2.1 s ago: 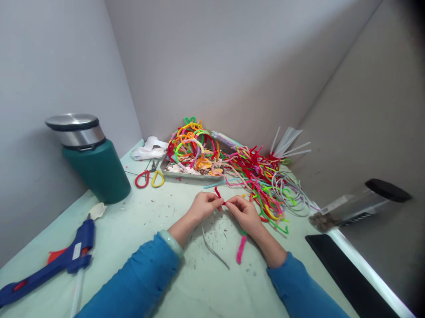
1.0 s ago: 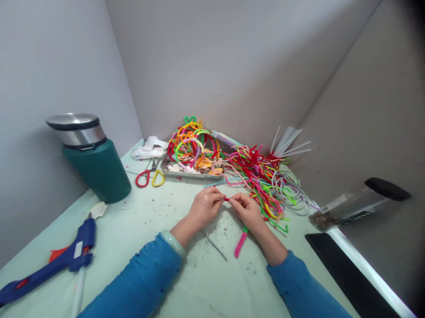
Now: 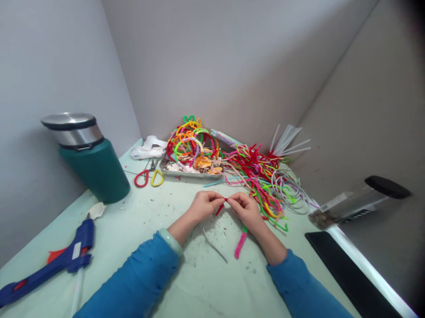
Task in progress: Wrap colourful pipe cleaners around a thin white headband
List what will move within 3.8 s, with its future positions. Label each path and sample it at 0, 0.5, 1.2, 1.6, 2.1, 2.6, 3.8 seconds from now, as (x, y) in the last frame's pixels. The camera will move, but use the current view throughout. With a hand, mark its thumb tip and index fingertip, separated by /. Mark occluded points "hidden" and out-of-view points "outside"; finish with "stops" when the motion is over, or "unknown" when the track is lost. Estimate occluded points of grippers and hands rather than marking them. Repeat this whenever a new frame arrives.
red pipe cleaner: (222, 204) (222, 203) (224, 202) (224, 203) (225, 204) (226, 201) (224, 196)
left hand: (224, 200)/(225, 203) (224, 200)/(223, 203) (219, 203)/(223, 202) (218, 207)/(223, 202) (220, 205)/(221, 203) (222, 206)/(222, 205) (223, 196)/(222, 199)

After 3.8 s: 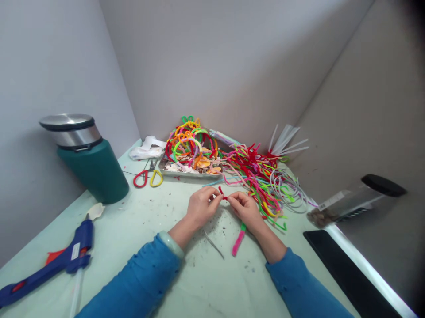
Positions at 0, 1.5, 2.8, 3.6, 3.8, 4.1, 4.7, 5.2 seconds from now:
left hand: (222, 196)/(221, 199) (221, 200)/(222, 206) (220, 201)/(224, 201) (222, 197)/(222, 207) (220, 196)/(220, 200) (223, 199)/(225, 200) (220, 197)/(222, 194) (219, 198)/(225, 196)

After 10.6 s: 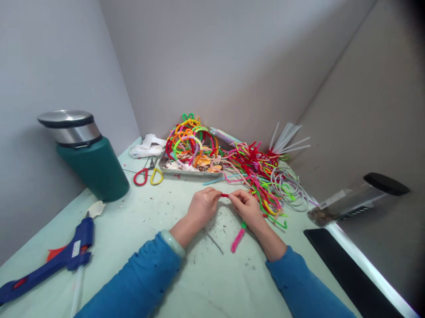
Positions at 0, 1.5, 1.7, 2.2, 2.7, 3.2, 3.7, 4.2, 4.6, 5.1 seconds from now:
thin headband partly wrapped in pink and green: (243, 226) (242, 227) (242, 227) (240, 217) (240, 218) (241, 209) (244, 217) (244, 221) (236, 241) (235, 241)
red pipe cleaner: (224, 195) (224, 196) (225, 196) (223, 193) (224, 192) (227, 192) (233, 200) (233, 202) (224, 206) (228, 210)
pink pipe cleaner: hidden hidden hidden hidden hidden hidden hidden (263, 190) (232, 187) (228, 190)
left hand: (219, 197)/(224, 195) (222, 195)/(221, 201) (223, 194)/(221, 201) (218, 190)/(214, 199) (219, 190)/(216, 199) (218, 189)/(216, 197) (222, 195)/(220, 203) (223, 197)/(222, 204) (222, 192)/(227, 199) (223, 199)/(225, 194)
right hand: (229, 195)/(230, 200) (229, 196)/(229, 200) (230, 195)/(229, 201) (229, 194)/(228, 198) (231, 195)/(229, 198) (241, 190)/(234, 192) (266, 191)/(265, 191) (267, 197)/(264, 197) (227, 211)/(222, 211) (224, 210)/(218, 210)

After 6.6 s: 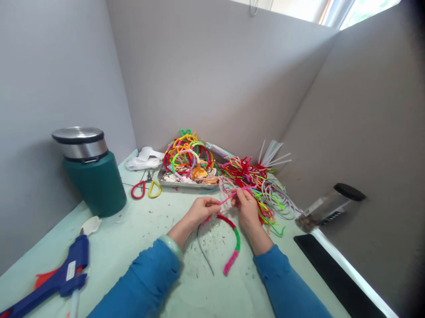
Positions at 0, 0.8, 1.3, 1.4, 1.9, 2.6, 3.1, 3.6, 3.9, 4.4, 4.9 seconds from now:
pink pipe cleaner: (226, 201) (241, 182) (233, 175) (225, 167) (216, 164) (213, 166) (211, 165) (212, 165) (211, 167) stops
large scissors with red and yellow handles: (261, 210) (261, 210) (261, 210) (258, 209) (248, 205) (283, 222) (231, 209) stops
left hand: (223, 207)/(222, 206) (218, 202)/(217, 201) (216, 198)/(214, 202) (214, 196)/(212, 201) (212, 195)/(211, 199) (210, 194)/(209, 198) stops
right hand: (240, 188)/(234, 191) (220, 199)/(218, 200) (234, 193)/(233, 197) (242, 200)/(243, 205) (254, 209)/(255, 212) (291, 221)/(281, 210) (233, 215)/(231, 200) (236, 218)/(234, 204) stops

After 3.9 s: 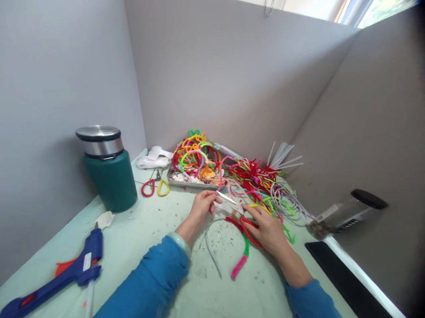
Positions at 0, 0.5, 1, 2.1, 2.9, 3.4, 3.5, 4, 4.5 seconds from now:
pink pipe cleaner: (220, 168) (220, 168) (221, 170) (221, 172) (221, 172) (252, 177) (258, 171) (264, 183) (270, 182)
large scissors with red and yellow handles: (243, 212) (243, 212) (243, 212) (243, 214) (256, 212) (266, 220) stops
left hand: (218, 196)/(219, 195) (219, 196)/(218, 195) (218, 195)/(217, 195) (218, 195)/(217, 194) (218, 191)/(215, 196) (230, 200)/(228, 203) (231, 202)/(229, 205) stops
right hand: (245, 220)/(243, 205) (244, 220)/(243, 206) (245, 220)/(243, 206) (247, 222)/(242, 208) (258, 215)/(259, 204) (229, 195)/(230, 201) (231, 195)/(231, 203) (234, 196)/(234, 205) (233, 198)/(233, 207)

